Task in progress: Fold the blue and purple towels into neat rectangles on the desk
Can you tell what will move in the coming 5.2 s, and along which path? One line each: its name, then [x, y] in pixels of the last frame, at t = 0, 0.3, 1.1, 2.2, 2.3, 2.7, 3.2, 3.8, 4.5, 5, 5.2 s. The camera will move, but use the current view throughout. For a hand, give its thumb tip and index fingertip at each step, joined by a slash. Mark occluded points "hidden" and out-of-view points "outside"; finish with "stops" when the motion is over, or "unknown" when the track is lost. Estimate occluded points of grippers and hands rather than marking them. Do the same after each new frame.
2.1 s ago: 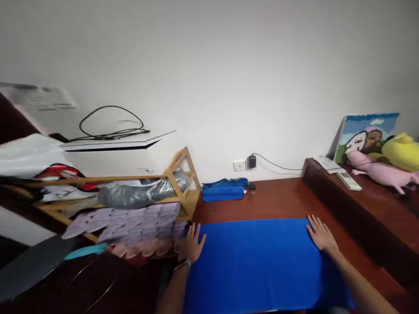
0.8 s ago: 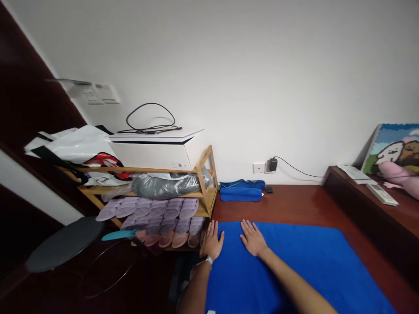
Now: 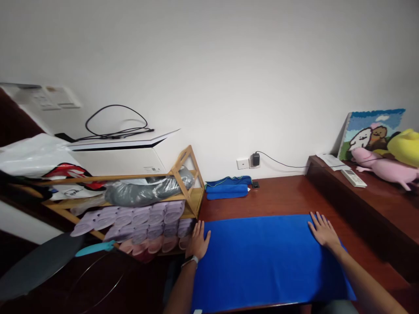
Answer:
left hand: [208, 231]/[203, 221] [209, 231]/[204, 221] [209, 232]/[204, 221] [209, 231]/[204, 221] [210, 231]/[205, 221] [209, 232]/[204, 221] [209, 230]/[203, 220] [209, 227]/[204, 217] [208, 235]/[207, 222] [212, 263]/[213, 245] [213, 262]/[213, 244]
right hand: [310, 223]/[312, 213] [310, 223]/[313, 214] [238, 233]/[240, 220] [304, 218]/[308, 210] [279, 217]/[282, 207] [216, 238]/[218, 225] [308, 222]/[312, 213] [308, 220]/[312, 211] [279, 228]/[280, 216] [221, 262]/[223, 243] [266, 251]/[267, 236]

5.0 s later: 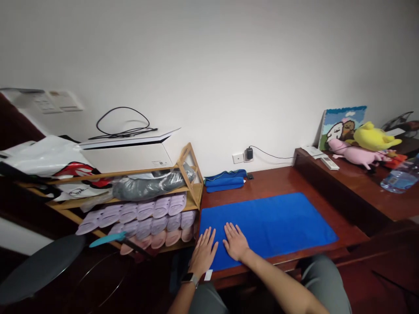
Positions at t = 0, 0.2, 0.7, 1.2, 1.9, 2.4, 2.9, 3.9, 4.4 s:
left hand: [216, 243]/[216, 229] [217, 243]/[216, 228] [215, 242]/[215, 229] [214, 219]/[213, 210] stops
right hand: [224, 240]/[225, 226] [262, 228]/[262, 217] [315, 222]/[315, 213] [272, 208]/[271, 200] [282, 200]/[283, 194] [299, 200]/[300, 193] [252, 203]/[253, 195] [300, 198]/[302, 192] [299, 197]/[301, 192]

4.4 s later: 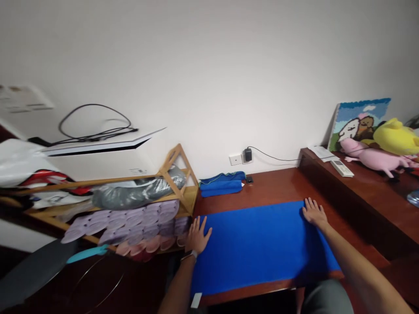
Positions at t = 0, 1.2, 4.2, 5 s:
blue towel with white tag: [259, 245] [259, 245] [255, 245] [222, 265]
left hand: [209, 228]/[205, 217] [209, 228]/[204, 217] [337, 262]/[341, 253] [183, 299]/[185, 287]
right hand: [303, 207]/[306, 199] [305, 210]/[306, 202] [304, 194]/[300, 193] [198, 224]/[194, 225]

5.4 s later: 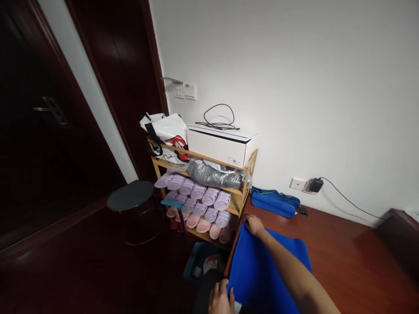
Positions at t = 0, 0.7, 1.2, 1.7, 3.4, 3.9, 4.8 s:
blue towel with white tag: [268, 275] [297, 289] outside outside [303, 287] stops
left hand: [226, 288]/[229, 281] [256, 279]/[249, 271] [335, 285]/[308, 267] outside [263, 280]/[266, 276] [317, 261]/[315, 249] [283, 239]/[283, 228]
right hand: [248, 224]/[244, 221] [325, 235]/[314, 232] outside outside [322, 260]/[324, 250] stops

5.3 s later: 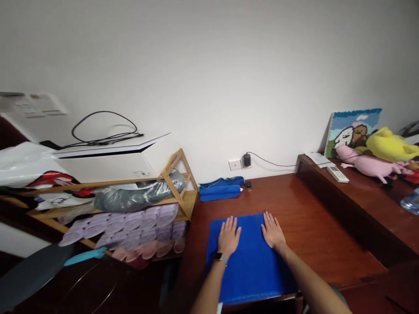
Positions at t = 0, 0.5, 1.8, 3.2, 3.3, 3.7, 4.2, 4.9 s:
left hand: [239, 228]/[237, 217] [222, 228]/[222, 216] [245, 254]/[245, 238] [231, 267]/[230, 249] [236, 272]/[235, 253] [238, 269]/[235, 250] [234, 248]/[228, 234] [223, 247]/[216, 234]
right hand: [262, 224]/[264, 213] [262, 224]/[265, 213] [270, 254]/[271, 238] [274, 264]/[275, 246] [274, 266]/[276, 247] [273, 261]/[274, 245] [267, 246]/[269, 232] [262, 229]/[265, 218]

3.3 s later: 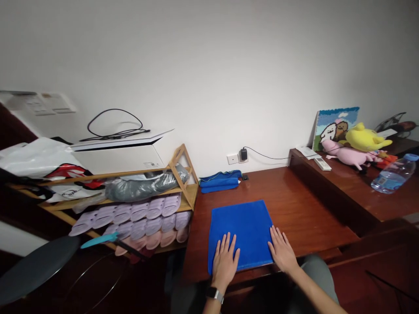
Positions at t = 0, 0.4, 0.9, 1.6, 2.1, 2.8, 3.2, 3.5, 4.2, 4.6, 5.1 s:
left hand: [236, 248]/[234, 233] [237, 246]/[234, 231] [233, 230]/[227, 219] [223, 230]/[216, 220] [253, 214]/[250, 205] [220, 215]/[217, 207] [246, 213]/[244, 203] [246, 212]/[244, 205] [220, 214]/[218, 206] [220, 214]/[218, 206] [255, 211]/[253, 202]
right hand: [268, 242]/[270, 228] [267, 238]/[268, 226] [262, 227]/[264, 216] [258, 214]/[260, 205] stops

